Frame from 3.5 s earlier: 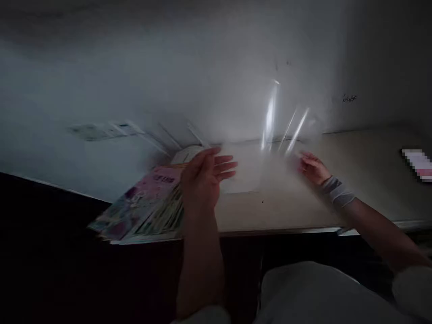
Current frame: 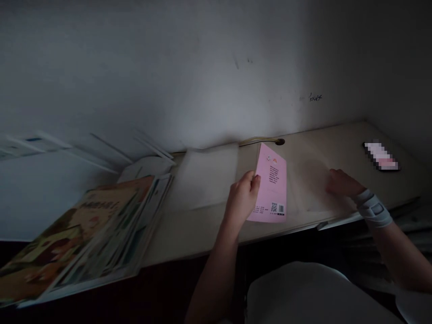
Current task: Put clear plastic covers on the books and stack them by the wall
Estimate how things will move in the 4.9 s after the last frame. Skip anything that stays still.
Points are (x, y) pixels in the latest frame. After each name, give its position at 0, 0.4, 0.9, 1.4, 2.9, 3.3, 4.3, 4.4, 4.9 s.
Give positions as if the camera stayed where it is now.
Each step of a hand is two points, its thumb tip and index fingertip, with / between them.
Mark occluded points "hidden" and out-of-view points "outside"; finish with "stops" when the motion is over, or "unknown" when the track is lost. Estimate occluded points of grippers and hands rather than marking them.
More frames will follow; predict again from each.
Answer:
clear plastic book cover: (294, 178) (294, 178) (294, 178) (294, 178) (294, 178) (292, 180) (279, 183) (279, 182) (278, 177)
pink picture book: (270, 184) (235, 173) (226, 186) hidden (270, 203) (277, 203) (286, 206) stops
left hand: (257, 178)/(260, 181) (217, 171)/(219, 170) (210, 181)/(212, 181) unknown

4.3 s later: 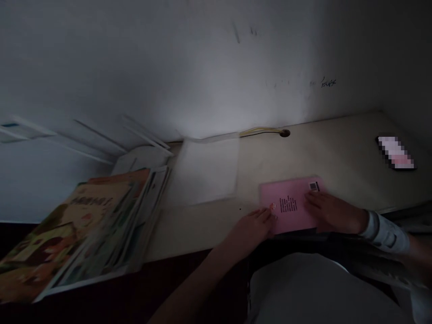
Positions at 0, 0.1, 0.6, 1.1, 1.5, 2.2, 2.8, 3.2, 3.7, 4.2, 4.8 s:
pink picture book: (292, 204) (292, 204) (292, 205) (294, 205) (294, 205) (295, 205) (298, 204) (295, 198) (295, 202) (295, 200) (295, 193)
left hand: (270, 230)/(274, 222) (270, 231)/(274, 223) (269, 232)/(273, 221) (268, 213)/(269, 217) (268, 209)/(263, 213) (267, 211)/(265, 213) (266, 205)/(267, 205) (261, 173)/(255, 181) (263, 185)/(254, 193) (263, 188)/(262, 195) (269, 156)/(265, 152)
right hand: (316, 229)/(304, 206) (317, 225)/(306, 209) (321, 221)/(317, 222) (321, 203)/(322, 204) (319, 199)/(322, 203) (310, 210)/(309, 208) (303, 189)/(310, 196) (310, 168)/(313, 175) (301, 189)/(302, 193) (297, 184)/(303, 190) (298, 163)/(306, 167)

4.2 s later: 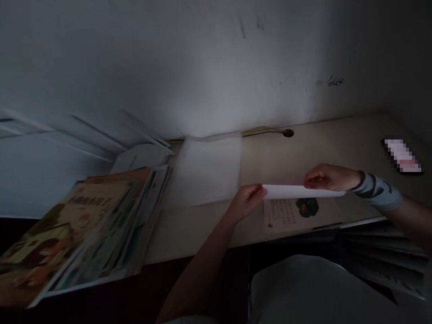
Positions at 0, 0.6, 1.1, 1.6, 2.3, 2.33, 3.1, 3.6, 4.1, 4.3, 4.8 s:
clear plastic book cover: (294, 173) (294, 173) (294, 173) (294, 173) (298, 175) (298, 175) (294, 174) (307, 180) (306, 188) (306, 192) (302, 192)
pink picture book: (300, 203) (299, 195) (298, 194) (299, 196) (299, 195) (299, 195) (297, 196) (322, 196) (320, 185) (323, 188) (325, 188)
left hand: (268, 190)/(266, 197) (273, 156)/(268, 152) (264, 160)/(260, 149) (271, 165)/(269, 158) (273, 170)/(270, 163) (272, 170)/(270, 164) (269, 180)/(268, 180) (291, 202)/(291, 196) (275, 200)/(263, 184) (300, 209)/(295, 188) (295, 210)/(282, 184)
right hand: (304, 187)/(309, 193) (304, 165)/(311, 169) (304, 163)/(313, 167) (304, 168)/(310, 172) (306, 169)/(310, 171) (307, 169)/(310, 169) (318, 169)/(321, 170) (315, 154)/(313, 154) (284, 171)/(281, 168) (286, 173)/(278, 165) (304, 208)/(294, 182)

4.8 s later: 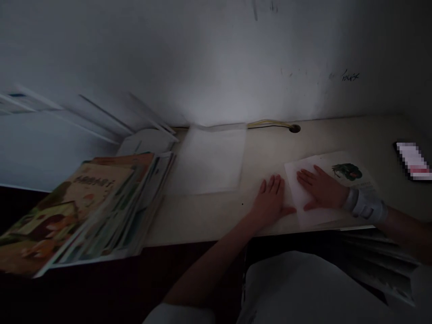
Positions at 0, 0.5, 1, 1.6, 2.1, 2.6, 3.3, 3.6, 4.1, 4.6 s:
clear plastic book cover: (304, 192) (303, 192) (302, 193) (301, 191) (303, 195) (301, 193) (298, 183) stops
pink picture book: (327, 189) (325, 188) (324, 189) (326, 188) (326, 191) (324, 187) (320, 178) (321, 177) (320, 178) (320, 182)
left hand: (295, 209)/(284, 181) (293, 202)/(285, 180) (292, 203)/(286, 179) (284, 196)/(289, 184) (280, 187)/(285, 186) (285, 195)/(289, 185) (292, 212)/(287, 185) (290, 213)/(288, 188) (285, 214)/(289, 196) (282, 207)/(283, 185)
right hand: (304, 208)/(296, 180) (301, 211)/(291, 184) (303, 212)/(289, 189) (303, 204)/(291, 184) (308, 208)/(294, 192) (301, 196)/(288, 183) (296, 189)/(287, 173) (309, 215)/(299, 201) (304, 214)/(297, 208) (305, 210)/(298, 188)

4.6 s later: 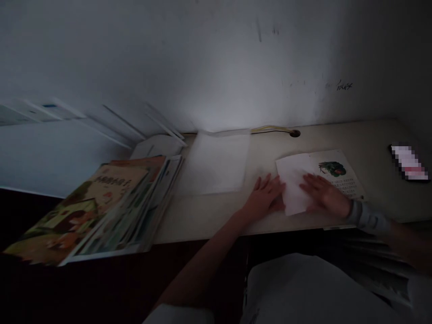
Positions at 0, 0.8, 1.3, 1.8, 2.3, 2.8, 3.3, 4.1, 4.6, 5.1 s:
clear plastic book cover: (296, 184) (287, 185) (284, 180) (304, 183) (311, 192) (311, 192) (312, 190) (324, 174) (321, 192) (325, 181)
pink picture book: (319, 182) (313, 185) (308, 183) (307, 190) (308, 192) (307, 192) (307, 189) (320, 173) (316, 189) (320, 180)
left hand: (283, 206)/(284, 185) (262, 174)/(257, 166) (259, 156)/(286, 166) (300, 189)/(301, 171) (307, 209)/(302, 187) (296, 190)/(295, 180) (286, 190)/(286, 184) (285, 169)/(284, 166) (284, 171)/(283, 171) (293, 177)/(292, 181)
right hand: (305, 209)/(298, 188) (301, 210)/(296, 183) (287, 205)/(296, 174) (301, 219)/(300, 189) (327, 228)/(321, 193) (335, 204)/(330, 184) (333, 195)/(331, 188) (342, 187)/(334, 181) (328, 194)/(324, 182) (331, 189)/(324, 177)

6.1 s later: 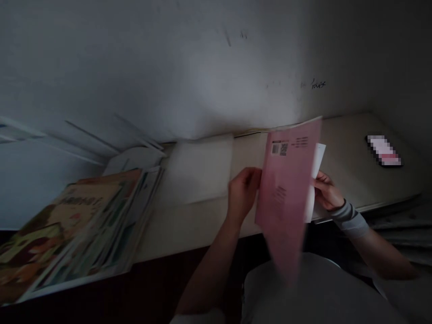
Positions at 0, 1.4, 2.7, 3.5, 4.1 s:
clear plastic book cover: (289, 193) (287, 212) (264, 229) (273, 228) (275, 222)
pink picture book: (287, 189) (294, 201) (291, 198) (290, 196) (300, 195)
left hand: (261, 173)/(263, 178) (275, 229)/(273, 195) (238, 235)/(237, 242) (230, 229)/(230, 235) (264, 192)/(265, 187)
right hand: (310, 180)/(306, 174) (303, 179)/(305, 179) (303, 198)/(304, 178) (304, 192)/(304, 178) (316, 183)/(320, 185)

